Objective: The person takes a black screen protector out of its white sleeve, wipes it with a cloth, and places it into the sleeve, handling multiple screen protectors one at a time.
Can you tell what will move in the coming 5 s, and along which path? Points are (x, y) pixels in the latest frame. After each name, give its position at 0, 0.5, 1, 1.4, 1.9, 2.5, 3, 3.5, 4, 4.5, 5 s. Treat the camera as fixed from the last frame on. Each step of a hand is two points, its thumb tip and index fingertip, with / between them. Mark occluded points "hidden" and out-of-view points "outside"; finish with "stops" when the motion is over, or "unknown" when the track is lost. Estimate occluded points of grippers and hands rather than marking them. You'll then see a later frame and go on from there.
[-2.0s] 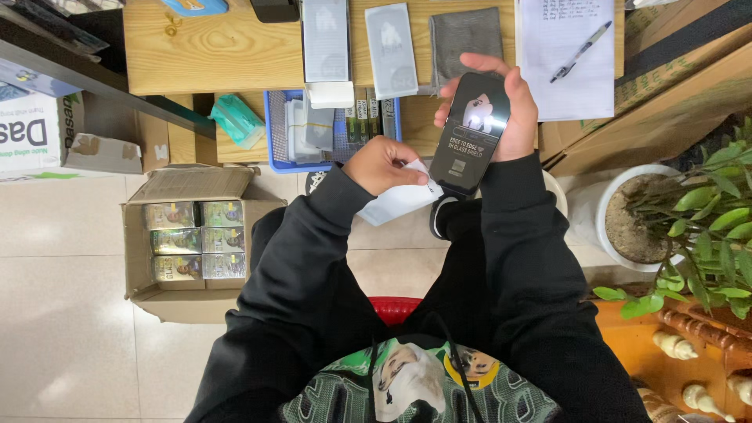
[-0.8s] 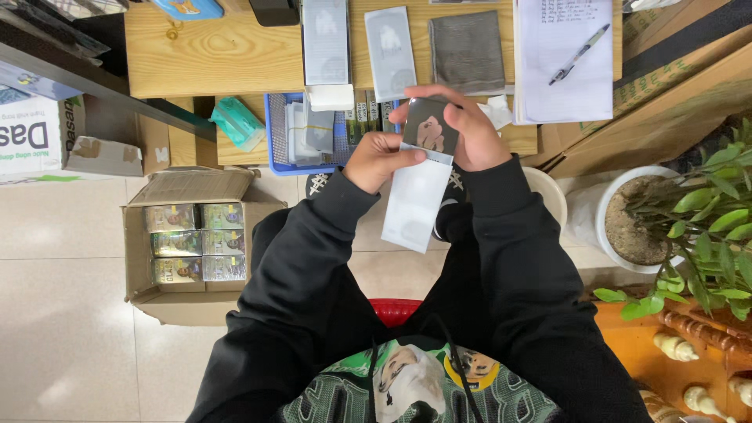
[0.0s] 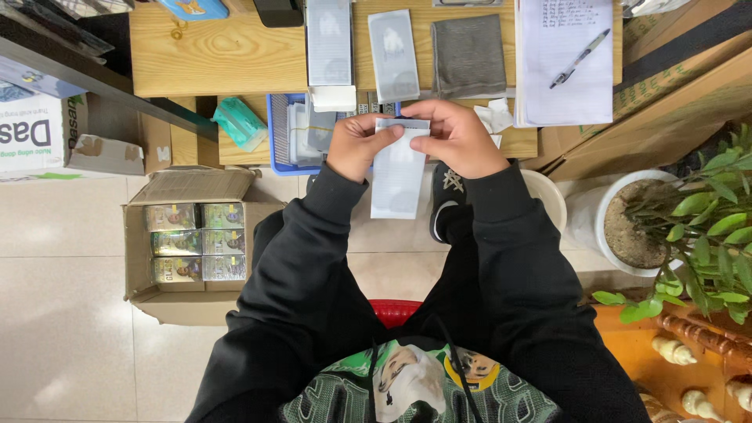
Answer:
white sleeve: (398, 169) (399, 170) (401, 159) (394, 136) (395, 105) (400, 104) (400, 101) (400, 96) (401, 106) (402, 104) (392, 87)
left hand: (407, 129)/(401, 123) (406, 132)/(400, 124) (414, 144)/(407, 129) (388, 121)/(378, 113) (396, 114)/(358, 98) (387, 104)/(368, 102) (368, 98)/(368, 96) (384, 105)/(360, 88) (397, 119)/(355, 101) (378, 109)/(360, 91) (365, 105)/(333, 71)
right hand: (412, 146)/(405, 113) (415, 144)/(407, 125) (418, 132)/(412, 116) (402, 152)/(403, 133) (409, 111)/(439, 99) (421, 107)/(439, 102) (431, 102)/(439, 96) (424, 101)/(429, 94) (407, 119)/(438, 108) (417, 107)/(429, 100) (428, 103)/(426, 107)

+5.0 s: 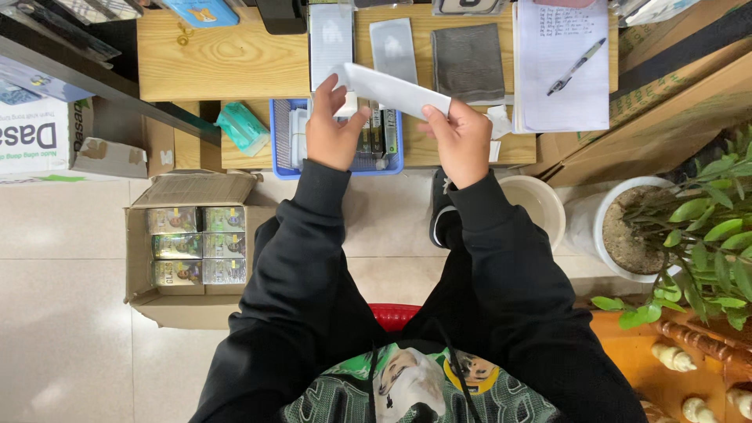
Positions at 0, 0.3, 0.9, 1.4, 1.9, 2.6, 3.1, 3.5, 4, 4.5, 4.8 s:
white sleeve: (394, 92) (376, 106) (332, 44) stops
white sleeve: (392, 51) (392, 51) (392, 51) (392, 51) (392, 51) (402, 59) (348, 102) (356, 117) (365, 111) (436, 151) (458, 167)
black screen protector: hidden hidden hidden hidden hidden hidden hidden hidden (364, 53) (442, 106) (462, 126)
left hand: (366, 111)/(336, 77) (379, 114)/(356, 85) (320, 66)/(323, 52) (341, 82)/(323, 53) (346, 83)/(337, 64) (356, 88)/(355, 102) (339, 69)/(369, 52) (316, 109)/(406, 103) (324, 112)/(412, 129) (398, 135)/(446, 171) (414, 149)/(455, 191)
right hand: (428, 108)/(426, 113) (402, 134)/(384, 117) (451, 92)/(448, 94) (450, 99)/(453, 79) (445, 98)/(449, 74) (414, 91)/(425, 94) (380, 139)/(382, 140) (379, 141)/(384, 162) (383, 150)/(385, 162) (467, 101)/(455, 97) (479, 102)/(477, 111)

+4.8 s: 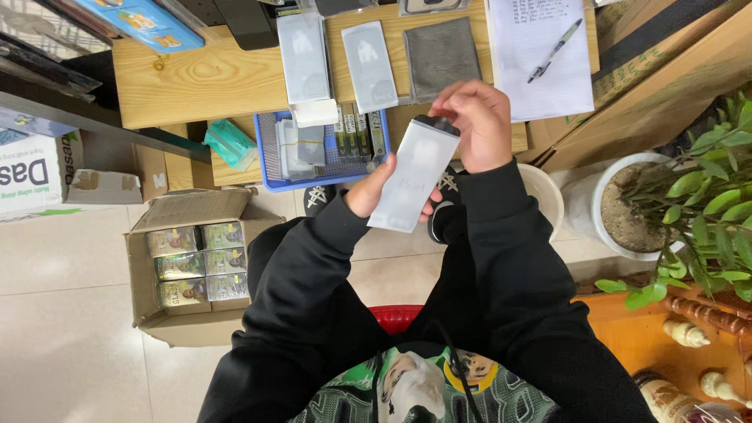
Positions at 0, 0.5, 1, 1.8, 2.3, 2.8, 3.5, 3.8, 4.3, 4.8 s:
white sleeve: (414, 176) (417, 185) (424, 208) (400, 178) (373, 146) (347, 137) (351, 139) (370, 151) (331, 127) (367, 151)
black screen protector: (437, 125) (448, 119) (486, 118) (410, 177) (384, 153) (362, 141) (361, 146) (382, 161) (340, 128) (376, 159)
left hand: (390, 152)/(438, 190) (396, 162)/(446, 184) (419, 207)/(449, 224) (380, 143)/(445, 181) (349, 131)/(409, 135) (327, 121)/(374, 102) (322, 107)/(377, 111) (363, 134)/(404, 141) (298, 112)/(359, 102) (352, 131)/(401, 145)
right hand: (452, 99)/(451, 108) (469, 102)/(467, 104) (547, 65)/(509, 59) (461, 87)/(406, 97) (417, 136)/(407, 86) (369, 183)/(347, 133) (374, 192)/(342, 146) (406, 145)/(397, 85) (344, 229)/(314, 188) (382, 180)/(355, 127)

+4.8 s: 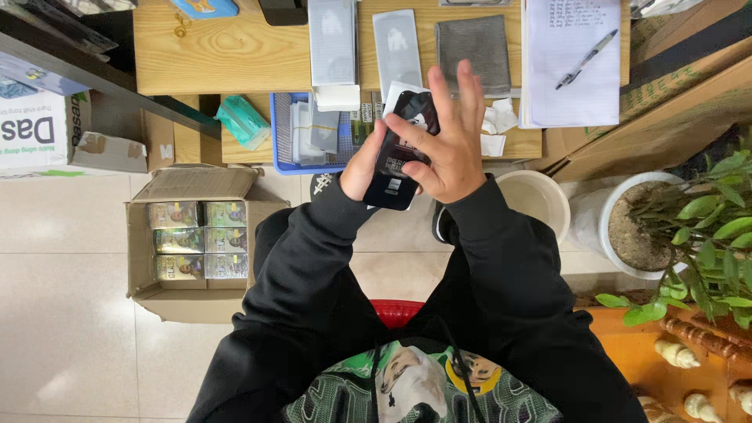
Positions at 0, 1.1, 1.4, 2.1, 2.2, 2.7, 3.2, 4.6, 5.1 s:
white sleeve: (397, 141) (391, 133) (385, 129) (318, 101) (313, 101) (320, 107) (337, 116) (375, 135) (403, 157)
black screen protector: (403, 150) (398, 139) (395, 135) (325, 101) (318, 100) (328, 101) (347, 106) (393, 135) (414, 157)
left hand: (382, 119)/(429, 139) (367, 117)/(413, 120) (363, 112)/(406, 110) (283, 91)/(343, 67) (275, 91)/(333, 64) (286, 90)/(326, 66) (312, 91)/(361, 81) (381, 117)/(385, 74) (427, 177)/(426, 105)
right hand: (409, 172)/(386, 115) (425, 142)/(434, 74) (420, 151)/(430, 78) (394, 178)/(368, 135) (395, 181)/(365, 143) (397, 181)/(379, 128) (379, 206)/(357, 157) (422, 192)/(376, 145) (459, 143)/(419, 98)

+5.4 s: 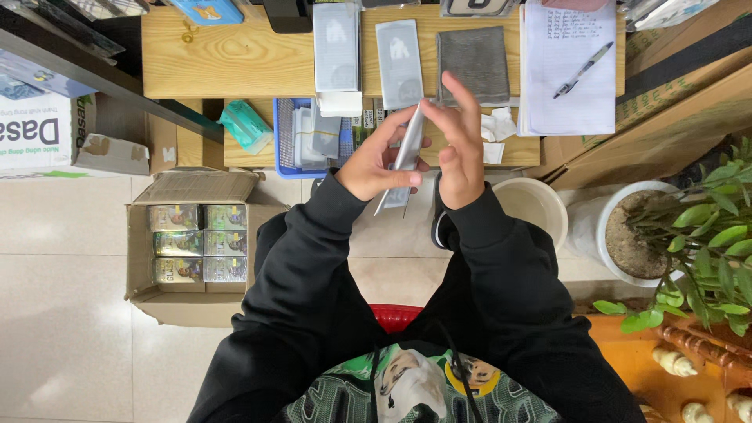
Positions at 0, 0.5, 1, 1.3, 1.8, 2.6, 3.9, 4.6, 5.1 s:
white sleeve: (399, 161) (350, 129) (354, 127) (352, 127) (348, 130) (349, 133) (355, 154) (335, 165) (339, 162)
black screen protector: (410, 160) (382, 118) (395, 129) (399, 130) (394, 140) (392, 147) (401, 171) (412, 230) (417, 227)
left hand: (424, 177)/(420, 107) (390, 146)/(353, 68) (331, 98)/(361, 81) (339, 99)/(364, 80) (334, 106)/(361, 91) (335, 108)/(363, 100) (332, 124)/(372, 121) (325, 172)/(379, 185) (332, 169)/(385, 179)
right hand: (450, 151)/(421, 103) (391, 158)/(420, 92) (396, 156)/(441, 89) (396, 154)/(462, 88) (391, 158)/(450, 106) (389, 167)/(446, 120) (388, 198)/(468, 159) (408, 223)/(511, 265) (399, 242)/(502, 241)

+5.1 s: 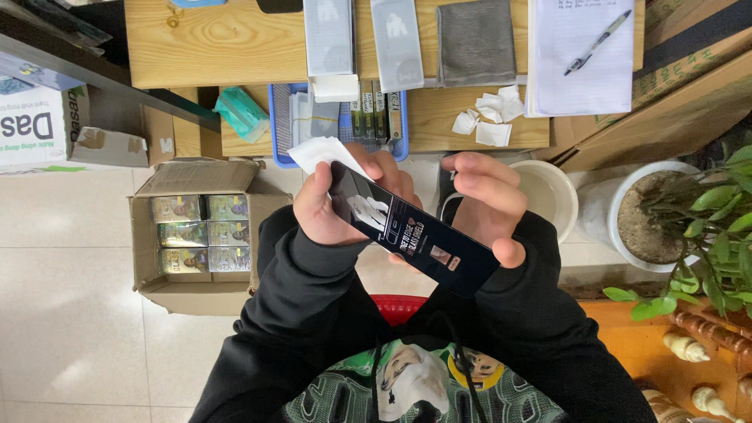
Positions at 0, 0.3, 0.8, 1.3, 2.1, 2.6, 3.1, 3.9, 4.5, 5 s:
white sleeve: (325, 159) (327, 154) (324, 152) (362, 136) (359, 127) (364, 127) (374, 127) (392, 134) (395, 135) (396, 122)
black screen protector: (410, 229) (411, 224) (404, 221) (415, 116) (383, 122) (451, 109) (446, 115) (454, 113) (454, 116) (490, 95)
left hand: (319, 167)/(375, 176) (320, 161)/(376, 170) (316, 158)/(370, 167) (327, 94)/(372, 72) (390, 131)/(357, 63) (365, 99)/(376, 93) (374, 105)/(376, 115) (395, 126)/(402, 123) (393, 134)/(404, 125) (377, 127)/(392, 107)
right hand: (393, 243)/(501, 248) (404, 236)/(504, 248) (408, 223)/(493, 255) (411, 160)/(485, 101) (381, 165)/(400, 97) (503, 117)/(427, 98) (500, 114)/(421, 109) (473, 142)/(461, 80) (470, 140)/(476, 73) (508, 106)/(517, 59)

